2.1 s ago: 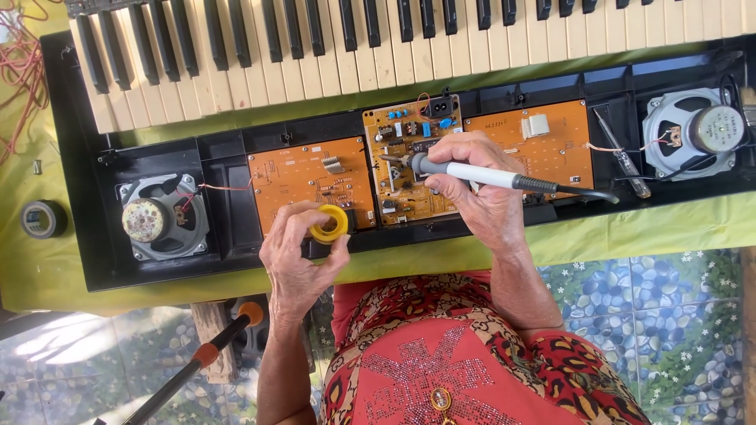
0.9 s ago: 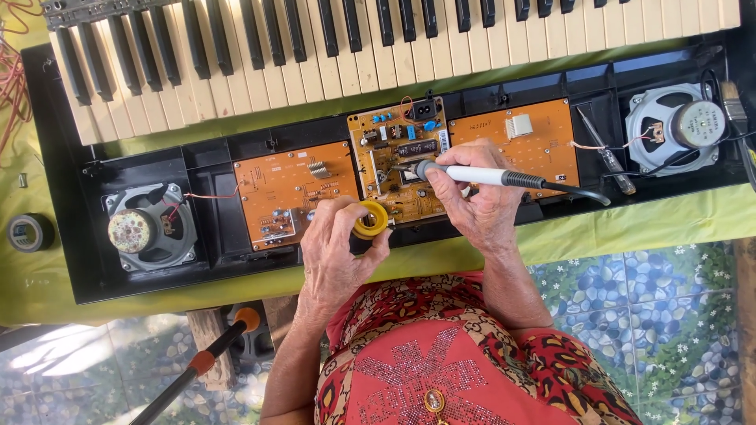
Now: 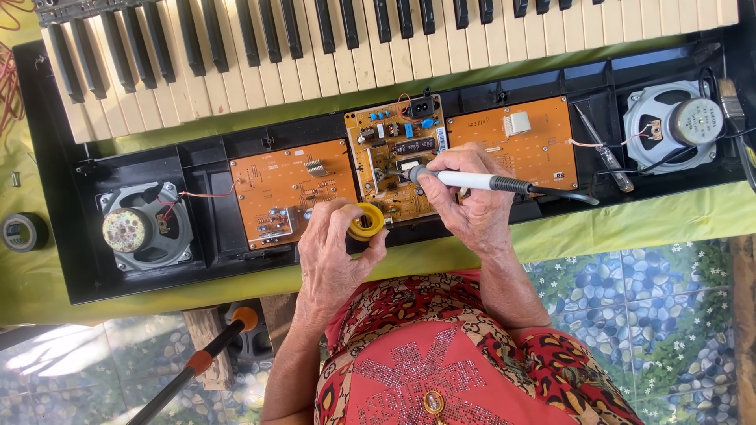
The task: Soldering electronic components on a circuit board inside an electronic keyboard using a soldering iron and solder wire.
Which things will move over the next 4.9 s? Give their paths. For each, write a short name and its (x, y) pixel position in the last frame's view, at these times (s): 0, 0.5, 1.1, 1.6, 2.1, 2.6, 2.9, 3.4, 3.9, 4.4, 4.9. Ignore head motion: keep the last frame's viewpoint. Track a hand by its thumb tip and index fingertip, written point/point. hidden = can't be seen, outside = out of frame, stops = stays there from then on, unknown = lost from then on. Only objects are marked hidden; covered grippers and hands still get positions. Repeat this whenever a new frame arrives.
white and grey soldering iron: (455, 178) (472, 178) (458, 181) (458, 182) (459, 184) (459, 186) (459, 191) (456, 190) (474, 200) (403, 200) (391, 200)
yellow solder wire spool: (365, 221) (369, 217) (367, 222) (366, 226) (366, 235) (369, 231) (365, 233) (365, 232) (335, 253) (300, 242) (294, 245)
left hand: (380, 227)/(361, 213) (385, 224)/(368, 209) (383, 228)/(366, 215) (382, 231)/(365, 219) (380, 241)/(364, 229) (383, 239)/(367, 225) (378, 240)/(363, 228) (379, 240)/(362, 227) (350, 257)/(331, 247) (320, 243)/(297, 235) (316, 244)/(286, 236)
right hand: (422, 171)/(431, 168) (437, 164)/(446, 163) (424, 171)/(433, 168) (423, 173)/(432, 170) (425, 178)/(435, 175) (425, 178)/(436, 177) (426, 185)/(432, 182) (423, 183)/(431, 180) (434, 196)/(443, 189) (371, 199)/(378, 190) (363, 200)/(366, 189)

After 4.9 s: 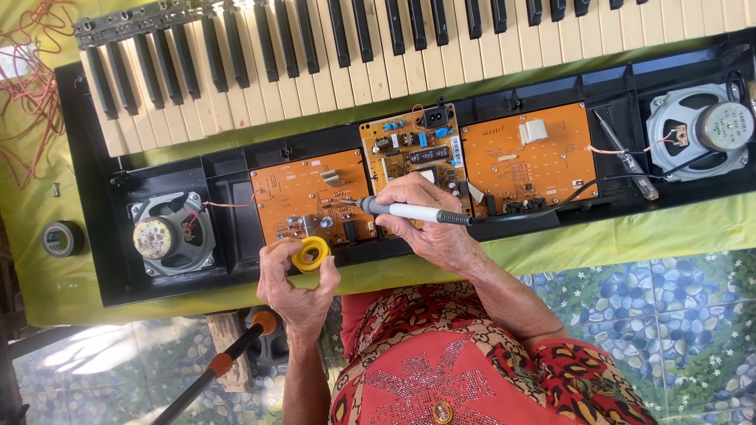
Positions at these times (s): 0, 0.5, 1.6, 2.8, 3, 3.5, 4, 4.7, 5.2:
white and grey soldering iron: (404, 210) (408, 210) (410, 214) (414, 219) stops
right hand: (377, 211)/(379, 200) (381, 210)/(383, 199) (380, 212)/(383, 201) (384, 217)/(390, 208) (385, 218)/(389, 210) (384, 218)/(388, 210) (386, 217)/(394, 211) (385, 219)/(391, 212) (379, 223)/(386, 213)

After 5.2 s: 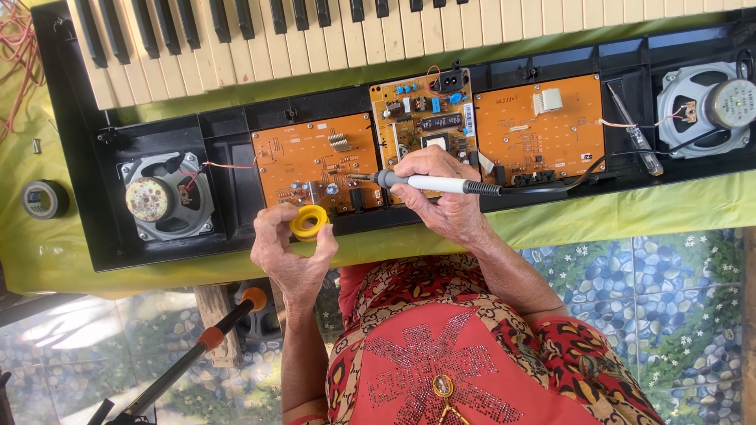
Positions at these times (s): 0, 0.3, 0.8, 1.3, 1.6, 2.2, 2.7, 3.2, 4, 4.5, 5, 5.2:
right hand: (391, 183)/(399, 173) (389, 184)/(397, 174) (402, 178)/(412, 174) (387, 184)/(396, 174) (382, 191)/(388, 180) (405, 174)/(411, 169) (401, 172)/(408, 168) (399, 175)/(406, 169) (397, 175)/(404, 171) (396, 178)/(404, 172) (393, 181)/(402, 173) (392, 184)/(402, 174)

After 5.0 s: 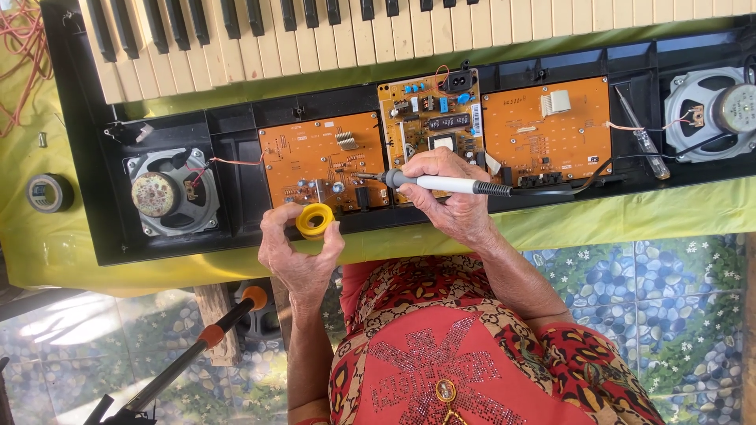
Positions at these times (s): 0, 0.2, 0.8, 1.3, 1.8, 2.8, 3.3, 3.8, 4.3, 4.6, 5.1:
yellow solder wire spool: (314, 220) (313, 221) (323, 205) (321, 205) (317, 207) (314, 211) (317, 211) (308, 217) (305, 214) (302, 214) (308, 211)
left hand: (334, 218)/(301, 208) (334, 220)/(300, 211) (346, 206)/(311, 196) (342, 205)/(308, 197) (339, 204)/(303, 199) (337, 208)/(302, 202) (338, 209)/(304, 201) (328, 218)/(296, 207) (327, 214)/(293, 204) (324, 213)/(290, 204) (327, 210)/(298, 200)

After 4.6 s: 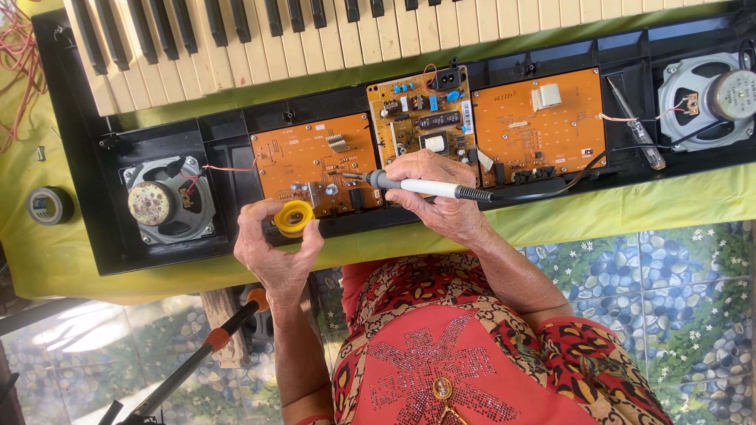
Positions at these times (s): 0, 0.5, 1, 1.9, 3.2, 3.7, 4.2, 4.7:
white and grey soldering iron: (418, 187) (415, 187) (413, 188) (414, 187) (434, 191) (445, 194) (483, 172) (556, 94)
yellow solder wire spool: (293, 217) (298, 214) (298, 214) (294, 213) (330, 226) (350, 240) (343, 236) (334, 163)
left hand: (315, 215)/(281, 207) (318, 212)/(287, 204) (318, 216)/(288, 204) (315, 213)/(282, 203) (337, 238)/(325, 225) (361, 254)/(350, 239) (350, 249)/(341, 235) (349, 172)/(331, 164)
right hand: (384, 188)/(390, 174) (382, 188)/(385, 176) (381, 191)/(383, 179) (383, 190)/(386, 175) (397, 183)/(398, 186) (406, 187)/(410, 192) (449, 164)/(445, 169) (511, 94)/(517, 84)

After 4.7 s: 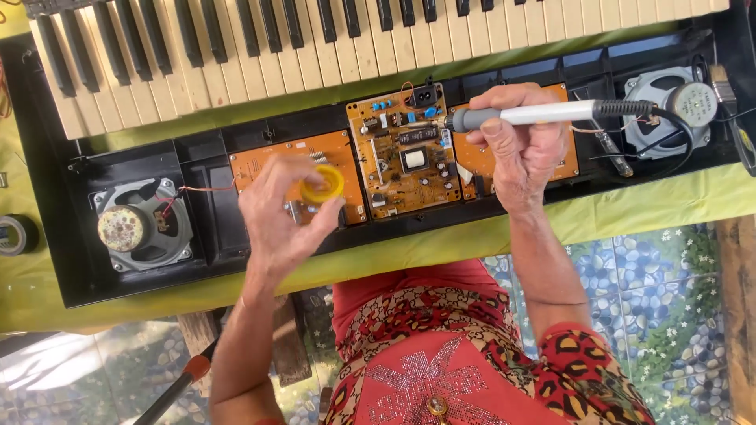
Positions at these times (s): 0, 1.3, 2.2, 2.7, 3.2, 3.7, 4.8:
white and grey soldering iron: (532, 114) (510, 92) (529, 123) (519, 129) (515, 123) stops
yellow solder wire spool: (321, 184) (376, 135) (393, 127) (396, 138) (398, 139) (396, 137) (399, 143)
left hand: (337, 192)/(318, 186) (386, 147)/(378, 120) (397, 143)/(401, 110) (397, 151)/(403, 123) (398, 151)/(404, 125) (404, 147)/(404, 122) (405, 148)/(405, 129)
right hand: (490, 115)/(495, 105) (473, 86)/(482, 81) (477, 97)/(485, 123) (467, 103)/(469, 120) (466, 97)/(468, 117) (476, 91)/(471, 113) (469, 97)/(468, 118)

